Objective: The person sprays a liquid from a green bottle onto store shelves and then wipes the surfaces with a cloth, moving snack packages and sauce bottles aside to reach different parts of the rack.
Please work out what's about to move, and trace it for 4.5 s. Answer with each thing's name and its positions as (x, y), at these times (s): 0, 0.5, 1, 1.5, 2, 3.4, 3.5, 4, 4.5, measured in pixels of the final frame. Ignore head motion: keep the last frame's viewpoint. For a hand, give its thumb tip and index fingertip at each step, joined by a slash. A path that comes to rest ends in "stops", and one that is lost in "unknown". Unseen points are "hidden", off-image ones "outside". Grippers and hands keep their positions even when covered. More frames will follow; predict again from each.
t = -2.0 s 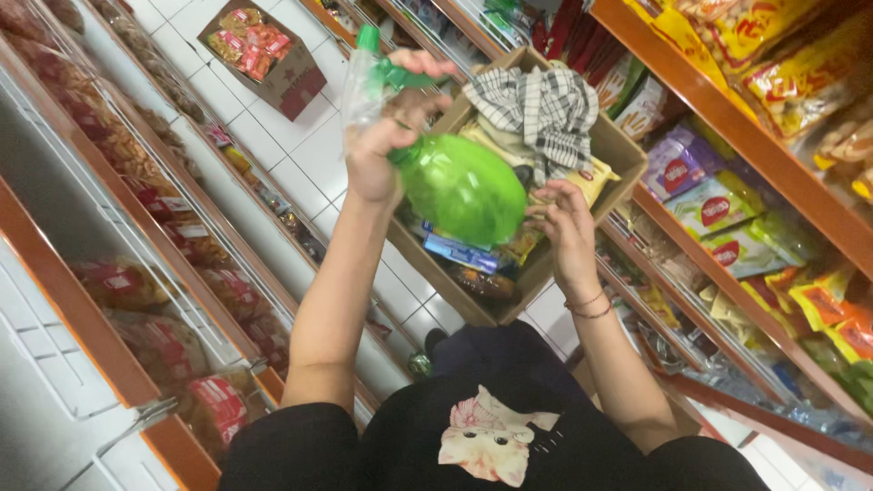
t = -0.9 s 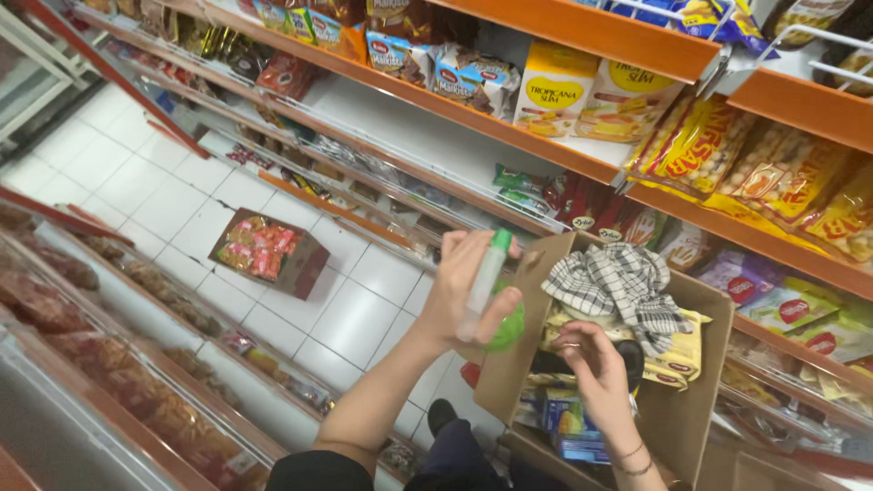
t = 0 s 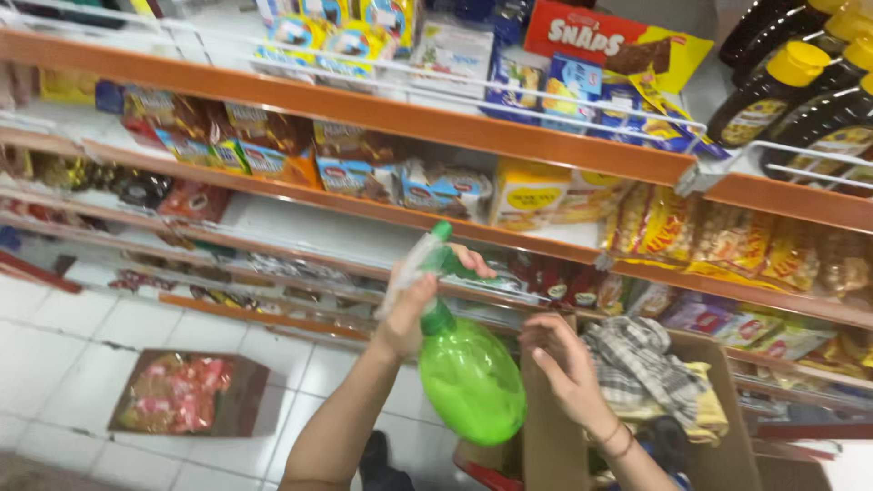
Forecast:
green spray bottle: (464, 366) (303, 203) (422, 148) (600, 130) (531, 113) outside outside (31, 187) (148, 232)
left hand: (429, 280)/(467, 265) (292, 161)/(302, 129) (455, 36)/(428, 2) outside/(664, 6) outside outside outside outside (136, 195)/(139, 165)
right hand: (536, 352)/(530, 329) (365, 295)/(392, 218) (399, 210)/(467, 122) (543, 175)/(634, 114) (489, 176)/(562, 107) outside/(5, 12) outside (58, 247)/(92, 171) (154, 289)/(189, 228)

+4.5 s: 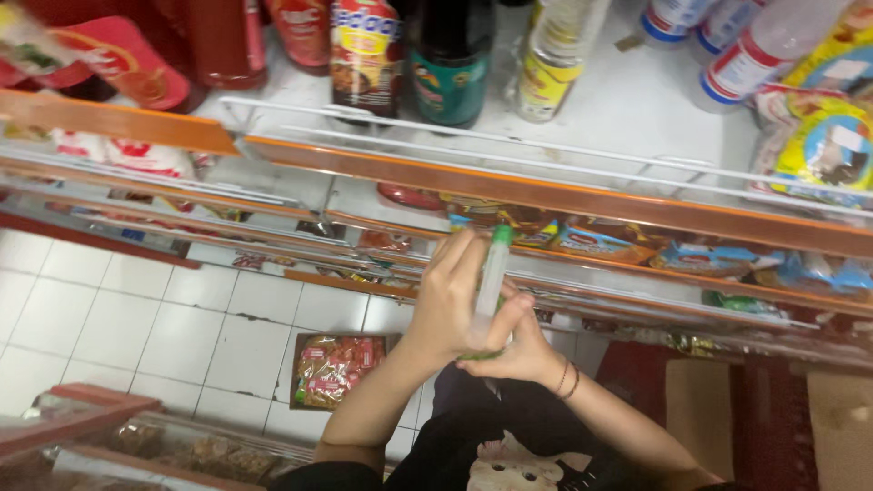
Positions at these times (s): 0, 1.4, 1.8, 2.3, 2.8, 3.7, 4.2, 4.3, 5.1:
green spray bottle: (484, 316) outside outside outside (774, 331) (389, 313) (478, 274) (559, 270) outside
left hand: (529, 300)/(495, 242) outside outside (847, 297)/(828, 282) (648, 282)/(636, 269) (399, 258)/(396, 255) (474, 262)/(459, 239) (525, 280)/(511, 245) outside
right hand: (465, 365)/(480, 280) outside (854, 372)/outside (750, 374)/(768, 310) (600, 364)/(608, 295) (412, 347)/(405, 280) (445, 339)/(453, 273) (476, 340)/(489, 277) outside

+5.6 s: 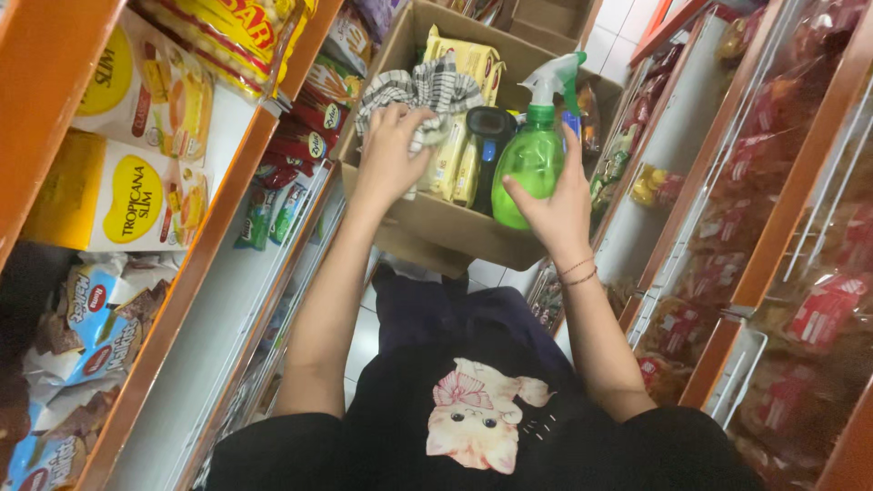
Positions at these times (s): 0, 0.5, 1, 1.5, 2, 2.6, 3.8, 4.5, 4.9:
green spray bottle: (532, 161) (495, 175) (495, 175) (495, 175) (495, 175) (495, 175) (495, 175) hidden hidden
olive green cloth: hidden (441, 151) (464, 136) (408, 116) (410, 138) (427, 193) outside hidden hidden
black and white checkered cloth: (420, 98) (425, 112) (412, 108) (407, 104) (400, 98) stops
left hand: (429, 149)/(432, 116) (428, 143)/(424, 126) (438, 193)/(442, 152) (418, 137)/(412, 113) (418, 134)/(405, 128) (386, 160)/(397, 153) unknown
right hand: (508, 181)/(569, 124) (449, 162)/(440, 113) (502, 107)/(512, 92) (467, 118)/(483, 79) (444, 146)/(428, 120) (456, 138)/(418, 141) outside unknown

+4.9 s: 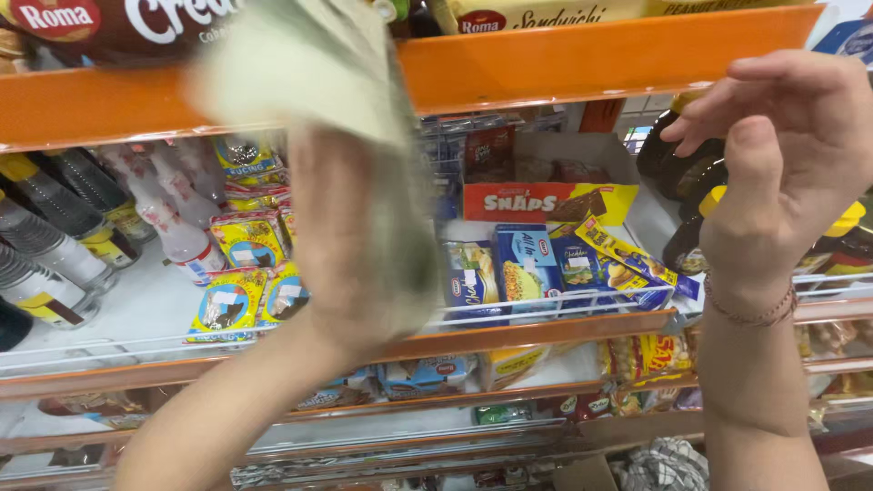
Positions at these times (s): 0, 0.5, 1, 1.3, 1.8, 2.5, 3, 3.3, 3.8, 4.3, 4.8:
olive green cloth: (348, 136) (526, 93) (568, 90) (463, 93) (637, 88) (481, 76) (617, 88) (525, 72) (662, 67) (485, 83) (568, 81)
left hand: (373, 214)/(353, 108) (534, 134)/(595, 79) (552, 145)/(618, 80) (484, 138)/(541, 70) (612, 151)/(698, 103) (493, 134)/(544, 40) (640, 135)/(696, 49) (568, 106)/(606, 14) (671, 112)/(749, 20) (509, 128)/(571, 68) (551, 125)/(635, 74)
right hand: (741, 111)/(738, 80) (730, 158)/(738, 121) (762, 157)/(785, 109) (737, 164)/(790, 78) (763, 144)/(814, 49) (697, 140)/(744, 58) (727, 119)/(751, 95) (696, 122)/(760, 90) (729, 108)/(776, 64) (769, 133)/(815, 94) (692, 152)/(734, 89)

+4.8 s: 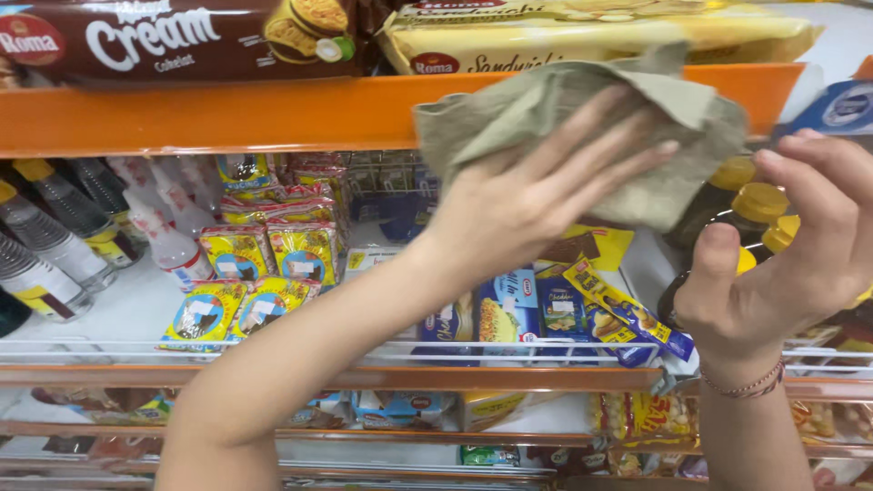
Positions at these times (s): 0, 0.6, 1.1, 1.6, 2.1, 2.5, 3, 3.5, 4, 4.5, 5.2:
olive green cloth: (587, 136) (188, 147) (39, 138) (94, 167) (54, 151) (40, 155) (37, 161) outside outside outside outside
left hand: (567, 179)/(659, 137) (238, 197)/(216, 111) (145, 190)/(71, 109) (144, 215)/(100, 130) (94, 197)/(53, 118) (69, 196)/(36, 125) (82, 204)/(52, 140) (7, 192)/outside outside outside outside
right hand: (715, 226)/(768, 164) (416, 225)/(420, 144) (310, 220)/(315, 126) (316, 226)/(329, 142) (144, 223)/(157, 136) (120, 219)/(142, 172) (115, 220)/(126, 155) (8, 229)/(16, 139) outside outside outside

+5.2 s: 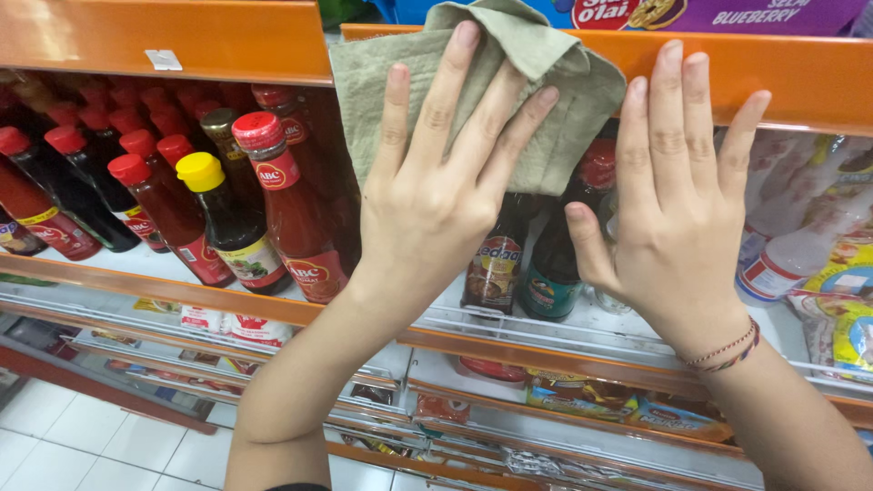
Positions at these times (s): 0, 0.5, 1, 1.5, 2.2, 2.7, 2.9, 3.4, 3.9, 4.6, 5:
olive green cloth: (471, 102) (422, 92) (446, 102) (535, 103) (433, 93) (413, 53) (497, 135) (391, 345) (473, 324) (513, 340) (460, 326)
left hand: (490, 156)/(546, 78) (427, 144)/(457, 47) (455, 155)/(484, 65) (529, 170)/(571, 73) (424, 164)/(436, 58) (414, 150)/(414, 24) (482, 187)/(546, 98) (381, 388)/(375, 328) (503, 344)/(518, 324) (530, 362)/(548, 337) (496, 346)/(479, 317)
right hand: (570, 202)/(643, 83) (575, 199)/(649, 78) (576, 197)/(666, 76) (569, 205)/(653, 157) (576, 207)/(657, 82) (573, 202)/(659, 83) (592, 200)/(663, 81) (615, 340)/(647, 262) (584, 386)/(613, 341) (550, 391)/(575, 344) (594, 416)/(598, 374)

